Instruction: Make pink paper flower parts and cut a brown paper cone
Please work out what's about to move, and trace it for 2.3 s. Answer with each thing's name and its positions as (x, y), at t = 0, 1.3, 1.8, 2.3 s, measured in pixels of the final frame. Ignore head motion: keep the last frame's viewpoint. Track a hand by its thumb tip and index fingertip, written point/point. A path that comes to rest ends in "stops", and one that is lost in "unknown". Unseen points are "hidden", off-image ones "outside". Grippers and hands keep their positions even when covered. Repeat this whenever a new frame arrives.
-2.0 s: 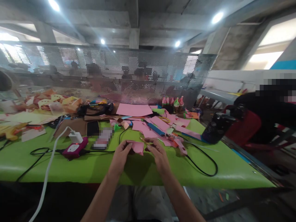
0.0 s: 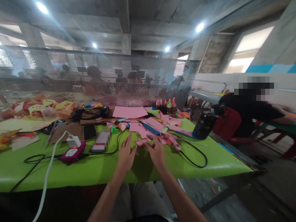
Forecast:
left hand: (135, 145)/(131, 133) (142, 152)/(140, 138) unknown
right hand: (146, 142)/(146, 137) (145, 141)/(141, 145) (131, 159)/(123, 156) (141, 155)/(133, 148)

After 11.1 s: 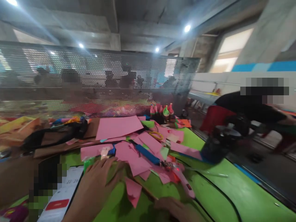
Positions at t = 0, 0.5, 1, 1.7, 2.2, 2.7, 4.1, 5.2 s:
small folded pink paper piece: (134, 191) (134, 191) (132, 188) (132, 176) (129, 178) (129, 182) (128, 176) (127, 176)
left hand: (119, 169)/(118, 159) (116, 198)/(133, 184) (124, 191)/(131, 187) (128, 187)/(130, 184) (123, 190)/(128, 193) (127, 184)/(127, 199) (130, 182)/(134, 189) (126, 182)/(128, 192)

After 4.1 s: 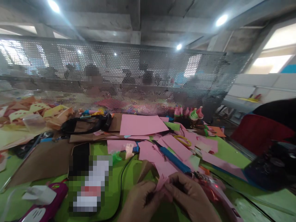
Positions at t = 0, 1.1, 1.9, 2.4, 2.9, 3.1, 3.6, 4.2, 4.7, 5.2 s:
small folded pink paper piece: (163, 184) (161, 185) (163, 191) (161, 188) (163, 190) (160, 188) (162, 188) (162, 190) stops
left hand: (164, 192)/(167, 201) (159, 190)/(160, 202) (157, 189)/(158, 201) (155, 187)/(155, 198) (159, 191)/(158, 202) (155, 188)/(156, 197) (158, 190)/(158, 199) (157, 191)/(159, 200) (158, 192)/(160, 201) (158, 193)/(162, 202)
right hand: (166, 181)/(168, 192) (166, 180)/(165, 183) (165, 181)/(168, 187) (166, 179)/(168, 188) (165, 177)/(169, 187) (166, 178)/(168, 185) (163, 181)/(170, 190) (164, 181)/(170, 190) (164, 180)/(169, 189) (164, 181)/(167, 189)

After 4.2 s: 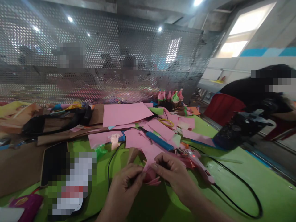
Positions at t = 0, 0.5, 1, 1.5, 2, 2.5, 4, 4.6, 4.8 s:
left hand: (145, 173)/(148, 180) (146, 174)/(148, 181) (146, 175)/(150, 181) (144, 172)/(147, 177) (142, 171)/(143, 174) (143, 169)/(144, 171) (146, 172)/(150, 175) (148, 176)/(152, 176) (148, 175)/(152, 176)
right hand: (151, 163)/(157, 169) (151, 162)/(156, 169) (150, 163)/(154, 169) (152, 159)/(153, 163) (149, 164)/(158, 171) (153, 162)/(156, 166) (149, 166)/(153, 170) stops

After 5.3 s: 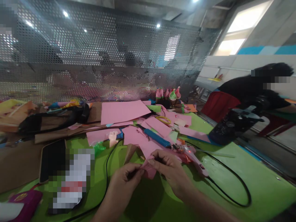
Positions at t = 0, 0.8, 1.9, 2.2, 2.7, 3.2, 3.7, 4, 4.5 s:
small folded pink paper piece: (149, 167) (148, 166) (146, 162) (142, 155) (117, 129) (125, 127) (130, 134) stops
left hand: (145, 170)/(149, 171) (144, 170)/(148, 171) (143, 167)/(145, 170) (135, 159)/(134, 163) (114, 135)/(116, 129) (123, 140)/(126, 126) (118, 139)/(112, 127) (122, 143)/(117, 138) (132, 155)/(130, 152)
right hand: (148, 158)/(149, 163) (148, 156)/(149, 161) (145, 162)/(150, 167) (153, 153)/(152, 152) (160, 151)/(157, 147) (164, 152)/(160, 147) (164, 155)/(160, 149) (168, 151)/(165, 145) (169, 151)/(166, 145)

